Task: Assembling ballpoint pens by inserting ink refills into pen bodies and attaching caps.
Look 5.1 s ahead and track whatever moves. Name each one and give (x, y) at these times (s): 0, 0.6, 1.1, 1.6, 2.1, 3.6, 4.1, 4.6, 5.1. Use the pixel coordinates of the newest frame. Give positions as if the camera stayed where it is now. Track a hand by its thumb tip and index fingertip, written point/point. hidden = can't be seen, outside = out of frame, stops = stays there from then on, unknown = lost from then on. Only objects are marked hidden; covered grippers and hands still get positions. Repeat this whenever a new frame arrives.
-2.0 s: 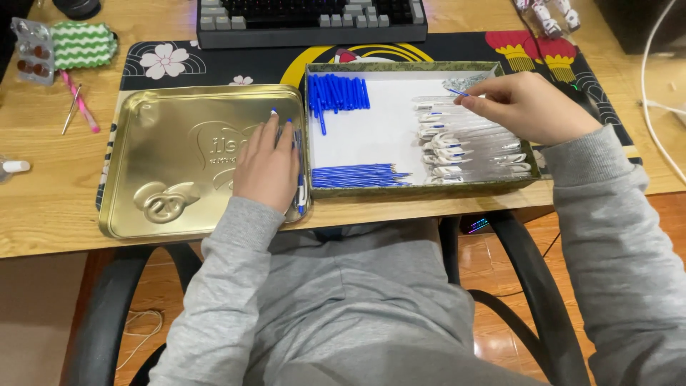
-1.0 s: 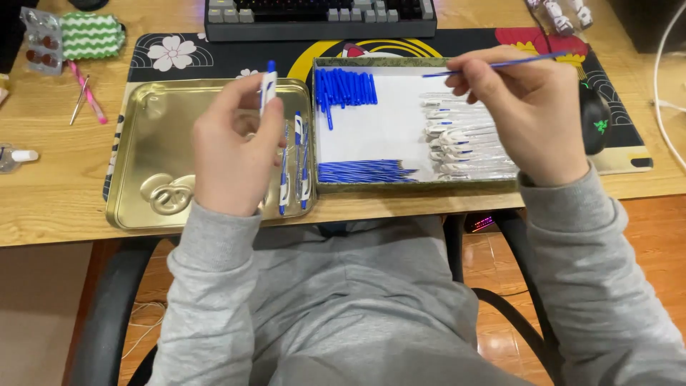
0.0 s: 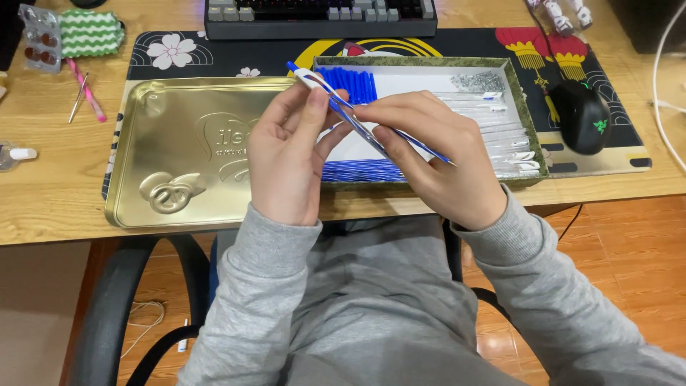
blue ink refill: (402, 134) (424, 95) (471, 64) (489, 87) (430, 68) (485, 80) (492, 78) (506, 42) (358, 74)
clear pen with white clip: (348, 118) (357, 126) (345, 146) (359, 150) (359, 152) (353, 151) (351, 154) (278, 134) (307, 138)
blue plastic pen plunger: (293, 66) (327, 65) (363, 85) (403, 106) (401, 71) (479, 87) (481, 86) (494, 44) (363, 83)
left hand: (319, 94)/(324, 83) (352, 111)/(344, 88) (344, 125)/(336, 107) (376, 145)/(375, 128) (364, 152)/(370, 140) (357, 150)/(361, 140) (355, 146)/(359, 140) (275, 120)/(280, 108) (304, 133)/(307, 119)
right hand: (376, 129)/(356, 114) (397, 94)/(369, 104) (444, 63)/(408, 53) (407, 97)/(399, 93) (400, 75)/(394, 67) (491, 91)/(494, 88) (494, 90)/(495, 86) (504, 55)/(505, 50) (358, 86)/(356, 71)

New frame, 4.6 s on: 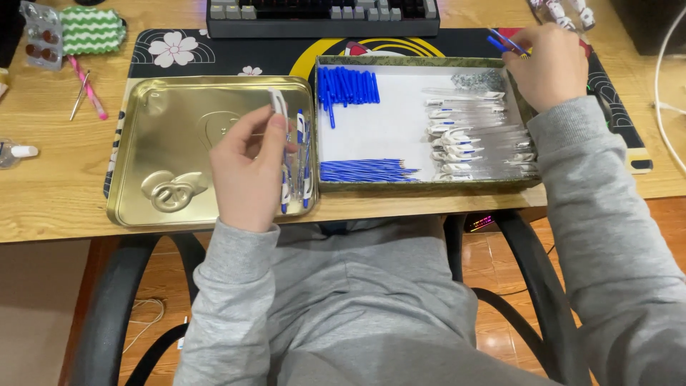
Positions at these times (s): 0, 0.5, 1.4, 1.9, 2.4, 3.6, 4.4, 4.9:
blue ink refill: (510, 43) (363, 74) (363, 131) (411, 55) hidden (483, 45) (488, 36) (577, 13)
clear pen with white clip: (283, 134) (312, 138) (304, 132) (352, 58) hidden (488, 38) (499, 30) (523, 31)
blue plastic pen plunger: (498, 45) (367, 83) hidden hidden hidden hidden hidden hidden
blue ink refill: hidden hidden (312, 139) (352, 64) (370, 66) (369, 166) hidden hidden
left hand: (281, 120)/(286, 108) (308, 133)/(311, 119) (275, 106)/(253, 73) (339, 126)/(350, 121) (351, 124)/(359, 118) (359, 167)/(337, 174) (374, 187)/(365, 164) (373, 185)/(364, 161)
right hand: (508, 56)/(509, 51) (362, 86)/(360, 71) (339, 140)/(317, 129) (355, 70)/(352, 64) unknown

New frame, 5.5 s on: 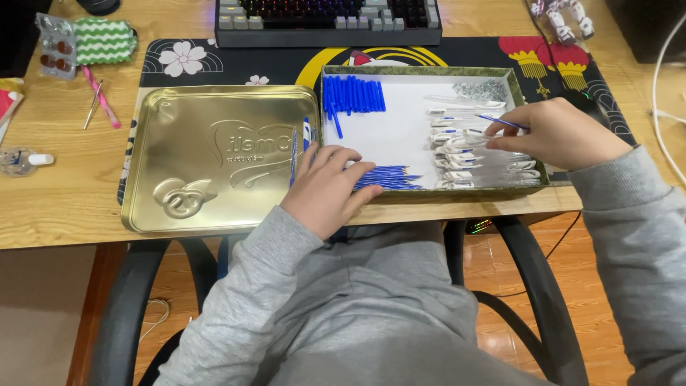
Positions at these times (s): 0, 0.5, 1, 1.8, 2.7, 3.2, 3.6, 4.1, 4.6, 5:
blue ink refill: (504, 122) (500, 120) (497, 107) (494, 107) (584, 64) (564, 86) (684, 22) (468, 124) (563, 108) (460, 159)
clear pen with white clip: (294, 164) (294, 164) (294, 164) (300, 181) (282, 154) (281, 148) (289, 134) (429, 201) (435, 209) (375, 199)
blue plastic pen plunger: hidden hidden (292, 216) (293, 217) hidden hidden hidden hidden (357, 213) (318, 145)
black computer mouse: (584, 105) (584, 105) hidden hidden (574, 116) (570, 118) (581, 125) stops
left hand: (379, 190)/(371, 167) (332, 156)/(327, 134) (203, 149)/(164, 132) (299, 142)/(298, 135) (291, 150)/(277, 149) (281, 146)/(273, 149) (297, 115)/(293, 99) (437, 191)/(429, 212) (410, 206)/(410, 209) (357, 176)/(348, 151)
right hand: (490, 146)/(489, 142) (486, 143)/(487, 136) (486, 115)/(488, 118) (488, 116)/(488, 122) (578, 76)/(577, 78) (570, 98)/(569, 90) (668, 37)/(624, 50) (460, 116)/(429, 127) (560, 101)/(521, 109) (425, 162)/(397, 168)

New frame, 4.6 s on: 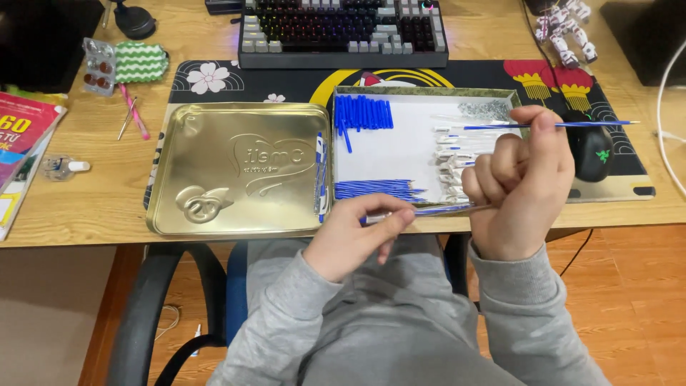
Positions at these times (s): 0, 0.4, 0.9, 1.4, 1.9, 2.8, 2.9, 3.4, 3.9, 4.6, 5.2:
blue ink refill: (547, 125) (456, 171) (426, 197) (424, 186) (422, 169) (504, 125) (483, 99) (354, 87) (373, 117) (478, 46) (468, 70)
clear pen with white clip: (429, 212) (375, 198) (372, 189) (367, 192) (381, 197) (400, 239) (401, 235) (378, 221) (334, 183) (412, 86) (454, 96)
blue plastic pen plunger: (363, 221) (328, 156) (327, 146) (344, 158) (388, 173) (444, 142) (436, 113) (358, 107) hidden hidden hidden
blue ink refill: hidden hidden hidden hidden hidden hidden hidden (366, 227) (332, 183) (395, 127) (396, 122)
left hand: (412, 214)/(412, 217) (363, 185)/(356, 162) (361, 176)/(357, 160) (374, 187)/(363, 173) (394, 201)/(376, 190) (405, 227)/(405, 220) (402, 223)/(403, 215) (376, 206)/(377, 201) (310, 165)/(302, 144) (379, 157)/(394, 154) (378, 158)/(386, 151)
right hand: (543, 119)/(510, 126) (424, 173)/(398, 178) (401, 186)/(384, 178) (403, 182)/(383, 184) (399, 180)/(388, 172) (448, 131)/(441, 128) (434, 110)/(431, 106) (353, 103)/(351, 104) (350, 126)/(356, 138) (448, 66)/(446, 65) (415, 74)/(409, 85)

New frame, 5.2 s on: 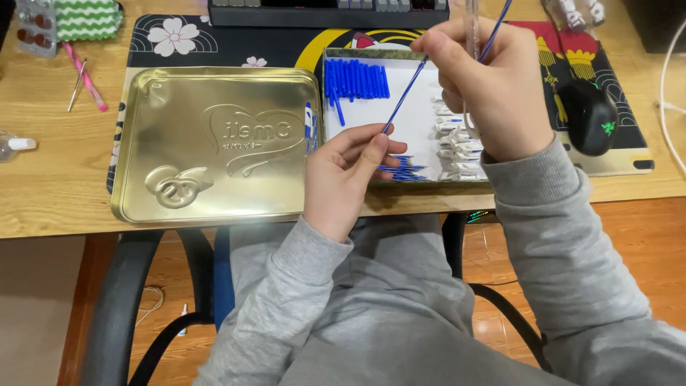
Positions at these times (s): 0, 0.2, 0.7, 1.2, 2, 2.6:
blue ink refill: (494, 32) (553, 11) (505, 62) (530, 55) hidden hidden
clear pen with white clip: (472, 64) (530, 61) (510, 61) (531, 53) hidden hidden
blue ink refill: (404, 96) (402, 143) (390, 163) hidden hidden hidden
black computer mouse: (588, 116) (588, 116) (588, 116) (588, 116) (588, 116) (564, 94)
left hand: (383, 139)/(390, 130) (375, 157)/(379, 150) (383, 166)/(375, 157) (395, 194)/(382, 174) (393, 193)/(387, 167) (397, 198)/(391, 160)
right hand: (429, 36)/(420, 51) (482, 8)/(482, 28) (499, 78)/(511, 92) (520, 65)/(533, 86) (594, 63)/(590, 88) (552, 93)/(572, 71)

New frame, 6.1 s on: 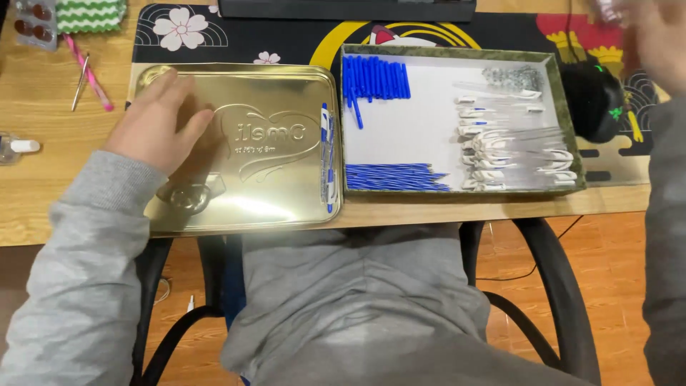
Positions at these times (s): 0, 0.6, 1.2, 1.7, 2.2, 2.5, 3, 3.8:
clear pen with white clip: (325, 152) (325, 152) (325, 152) (320, 144) (312, 144) (313, 135) (297, 109) (385, 126)
black computer mouse: (593, 101) (591, 94) (584, 95) (590, 95) (587, 97) (580, 96) (579, 97) (590, 112)
left hand: (207, 113)/(193, 80) (280, 143)/(271, 115) (332, 144)/(334, 121) (320, 141)/(327, 116) (324, 142)/(316, 109) (310, 143)/(308, 118) (285, 117)/(291, 91) (379, 130)/(376, 111)
right hand: outside/(624, 12) (606, 81)/(621, 60) (573, 101)/(592, 73) (581, 101)/(604, 76) (578, 102)/(599, 78) (569, 102)/(589, 75) (568, 101)/(586, 75) outside

